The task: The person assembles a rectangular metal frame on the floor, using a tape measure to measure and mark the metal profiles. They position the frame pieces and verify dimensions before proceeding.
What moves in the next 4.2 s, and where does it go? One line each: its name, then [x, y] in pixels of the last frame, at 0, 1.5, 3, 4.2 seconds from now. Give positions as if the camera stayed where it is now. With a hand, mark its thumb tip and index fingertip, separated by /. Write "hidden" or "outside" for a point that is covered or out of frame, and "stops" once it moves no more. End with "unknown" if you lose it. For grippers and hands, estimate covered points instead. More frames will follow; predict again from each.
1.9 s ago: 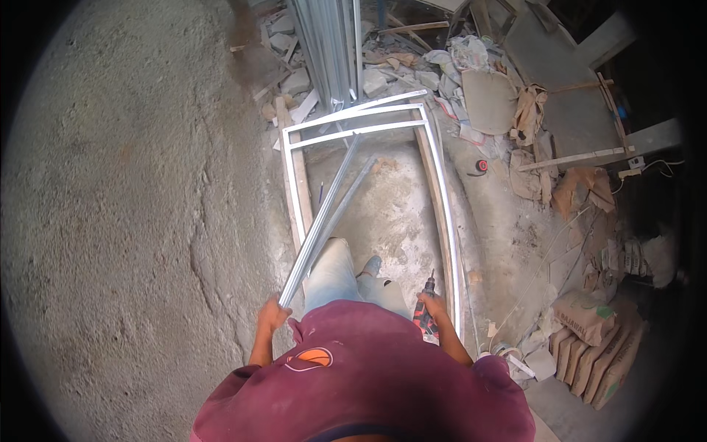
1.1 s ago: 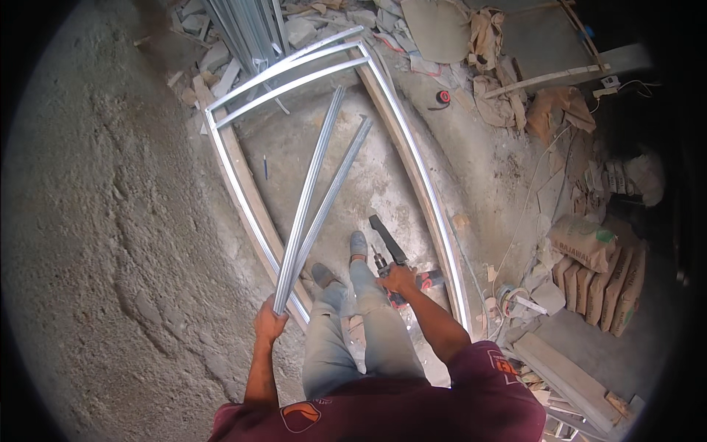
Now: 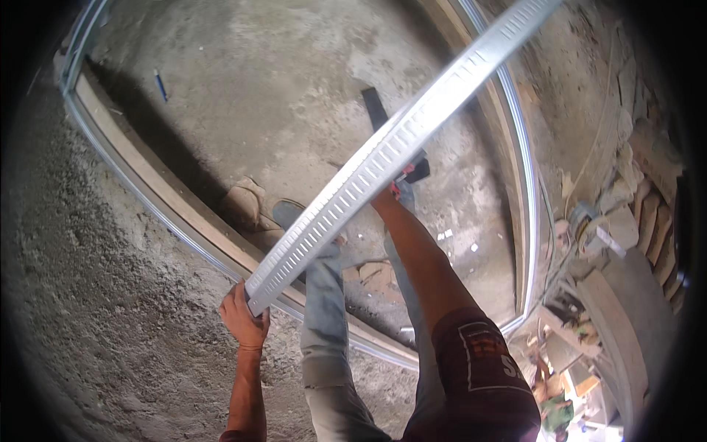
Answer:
red and black cordless drill: [407, 171] [381, 171] stops
short silver metal profile: [381, 160] [314, 148] [295, 116] [264, 140]
short silver metal profile: hidden [397, 247] [397, 302] [412, 315]
left hand: [260, 306]/[237, 280] [252, 255]/[232, 234] [242, 189]/[231, 170] [246, 181]/[223, 152]
right hand: [354, 176]/[357, 160] [384, 248]/[400, 216] [380, 299]/[389, 272] [410, 302]/[413, 291]

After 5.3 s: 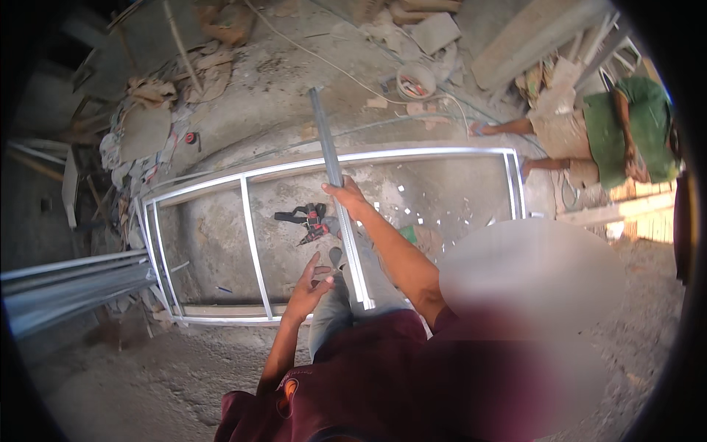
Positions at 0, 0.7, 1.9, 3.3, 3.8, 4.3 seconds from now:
short silver metal profile: [338, 193] [410, 248] [410, 323] [418, 298] [445, 309] [492, 308]
left hand: [332, 279]/[318, 255] [305, 302]/[301, 292] [289, 241]/[289, 233] [287, 268]/[286, 262] [292, 243]/[291, 236] [315, 239]/[310, 233]
right hand: [325, 187]/[336, 183] [400, 279]/[408, 271] [385, 334]/[393, 333] [406, 325]/[415, 324] [428, 328]/[434, 327] [446, 318]/[457, 325]

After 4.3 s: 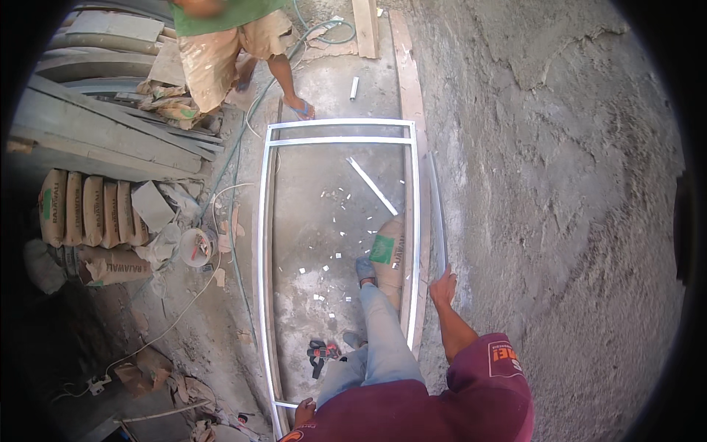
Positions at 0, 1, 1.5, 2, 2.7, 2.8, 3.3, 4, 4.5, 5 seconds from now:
short silver metal profile: [439, 227] [429, 192] stops
rectangular metal frame: [340, 298] [340, 298] [340, 298] [340, 298] [340, 298] [340, 298] [340, 298] [280, 183] [271, 159] [282, 185]
left hand: [313, 403]/[311, 400] [303, 337]/[299, 335] [294, 238]/[299, 236] [267, 184]/[267, 191] [371, 63]/[380, 73] [357, 66]/[364, 76] [330, 107]/[330, 123] [325, 123]/[321, 133] [322, 115]/[318, 125] [324, 121]/[321, 132]
right hand: [436, 281]/[451, 265] [418, 266]/[428, 259] [399, 156]/[405, 153] [340, 59]/[345, 62] [318, 13]/[319, 16] [315, 3]/[316, 6] [268, 100]/[263, 106] [278, 123]/[267, 131] [267, 121]/[255, 127] [249, 110]/[243, 121]

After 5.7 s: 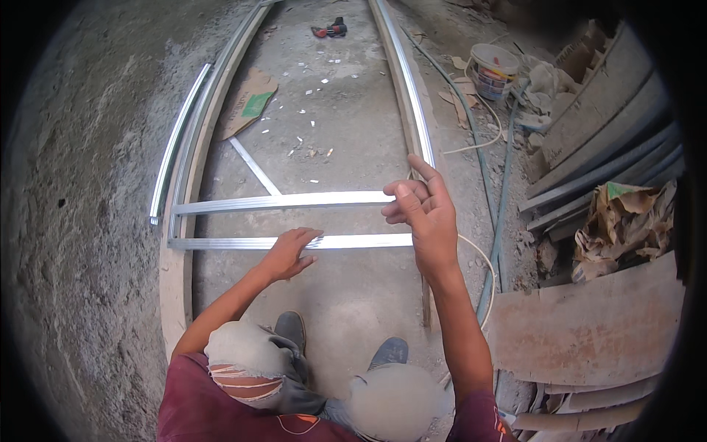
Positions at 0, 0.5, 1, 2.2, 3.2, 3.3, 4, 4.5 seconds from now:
rectangular metal frame: [313, 72] [327, 69] stops
left hand: [314, 258]/[319, 235] [188, 281]/[167, 270] [185, 278]/[173, 272] [134, 416]/[141, 418] [155, 78]/[157, 88] [158, 69]/[160, 79] outside outside
right hand: [401, 185]/[410, 163] [235, 197]/[233, 175] [274, 173]/[276, 155] [312, 219]/[373, 166] outside outside outside outside

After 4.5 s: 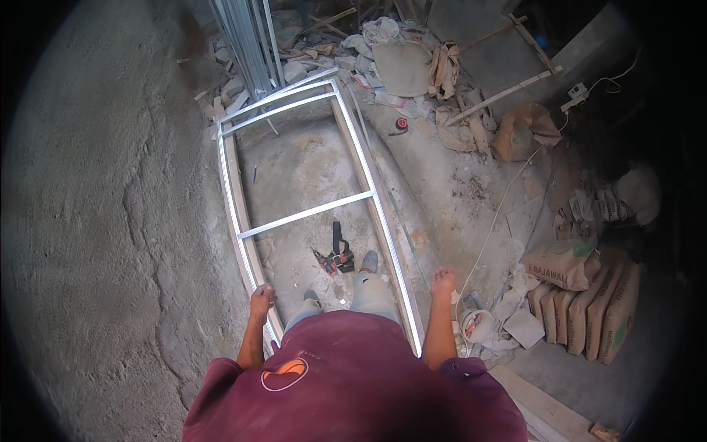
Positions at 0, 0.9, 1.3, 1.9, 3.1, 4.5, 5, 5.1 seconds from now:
red and black tape measure: [401, 124] [401, 124] [401, 124] [401, 124] [316, 233] [421, 266] [475, 313] [475, 317]
left hand: [266, 289]/[266, 287] [280, 286]/[280, 288] [258, 245]/[260, 248] [288, 258]/[286, 263] [309, 220]/[314, 228] [310, 374]/[306, 376] [298, 399]/[289, 399] [297, 399]/[289, 398]
right hand: [430, 253]/[424, 254] [482, 251]/[481, 252] [364, 258]/[372, 253] [392, 144]/[402, 135] [306, 232]/[311, 224] [359, 307]/[367, 313] [391, 347]/[401, 355] [388, 352]/[400, 358]

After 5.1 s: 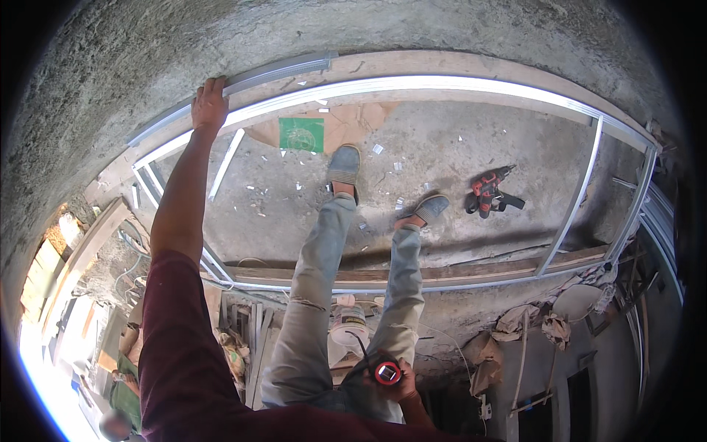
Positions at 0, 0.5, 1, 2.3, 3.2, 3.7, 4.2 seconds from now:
short silver metal profile: [228, 87] [210, 124] [273, 265] [335, 187] [338, 206] [348, 227] [351, 224]
red and black tape measure: [388, 373] [430, 360] [504, 301] [494, 336] [519, 327] [570, 283] [577, 281]
left hand: [226, 99]/[224, 78] [218, 123]/[213, 104] [307, 196]/[285, 180] [352, 176]/[325, 160] [361, 182]/[336, 165] [364, 176]/[342, 161] [361, 174]/[343, 160]
right hand: [405, 361]/[379, 354] [427, 358]/[401, 347] [495, 327]/[466, 322] [494, 330]/[467, 329] [507, 323]/[479, 324] [522, 307]/[496, 311] [525, 304]/[500, 309]

